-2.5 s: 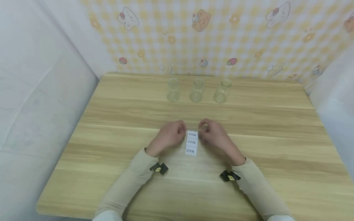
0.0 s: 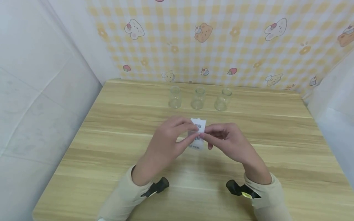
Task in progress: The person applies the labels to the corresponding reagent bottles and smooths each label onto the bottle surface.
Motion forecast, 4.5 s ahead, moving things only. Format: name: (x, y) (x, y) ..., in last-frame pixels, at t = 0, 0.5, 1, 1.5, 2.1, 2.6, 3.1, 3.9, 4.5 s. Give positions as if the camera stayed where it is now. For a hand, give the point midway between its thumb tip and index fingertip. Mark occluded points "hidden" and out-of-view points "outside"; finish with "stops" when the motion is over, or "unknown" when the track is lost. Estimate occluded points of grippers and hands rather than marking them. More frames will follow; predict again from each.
white label backing strip: (197, 136) (199, 139) (198, 141) (197, 140) (194, 139) (191, 137) (187, 145) (189, 151) (189, 151)
white printed label: (198, 126) (201, 128) (202, 129) (201, 128) (195, 127) (187, 121) (184, 120) (194, 126) (197, 125)
white printed label: (197, 139) (199, 140) (198, 142) (197, 140) (194, 139) (190, 140) (187, 145) (189, 149) (189, 149)
left hand: (196, 134) (199, 137) (199, 138) (197, 135) (191, 129) (182, 122) (178, 119) (188, 125) (195, 132)
right hand: (199, 137) (202, 141) (202, 143) (201, 140) (198, 138) (194, 138) (190, 140) (195, 128) (197, 129)

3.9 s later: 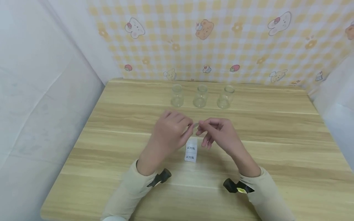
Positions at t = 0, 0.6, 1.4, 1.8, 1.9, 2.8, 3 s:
white printed label: (195, 125) (199, 124) (199, 118) (198, 118) (198, 118) (198, 120) (192, 116)
left hand: (189, 124) (197, 131) (190, 117) (190, 117) (190, 118) (191, 120) (186, 116)
right hand: (197, 127) (199, 127) (204, 122) (204, 124) (204, 124) (202, 121) (196, 118)

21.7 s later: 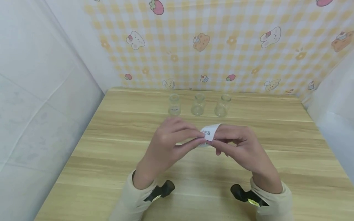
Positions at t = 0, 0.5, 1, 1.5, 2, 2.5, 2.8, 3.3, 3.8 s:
white label backing strip: (209, 136) (207, 136) (199, 137) (187, 143) (181, 170) stops
white printed label: (206, 133) (206, 133) (196, 129) (175, 117) (182, 121) (187, 123) (196, 126) (200, 120) (198, 121)
left hand: (202, 142) (202, 140) (192, 131) (169, 118) (175, 121) (181, 123) (192, 126) (196, 125) (191, 121)
right hand: (208, 145) (208, 145) (202, 142) (189, 149) (186, 170) (195, 166) (200, 127) (203, 123) (202, 124)

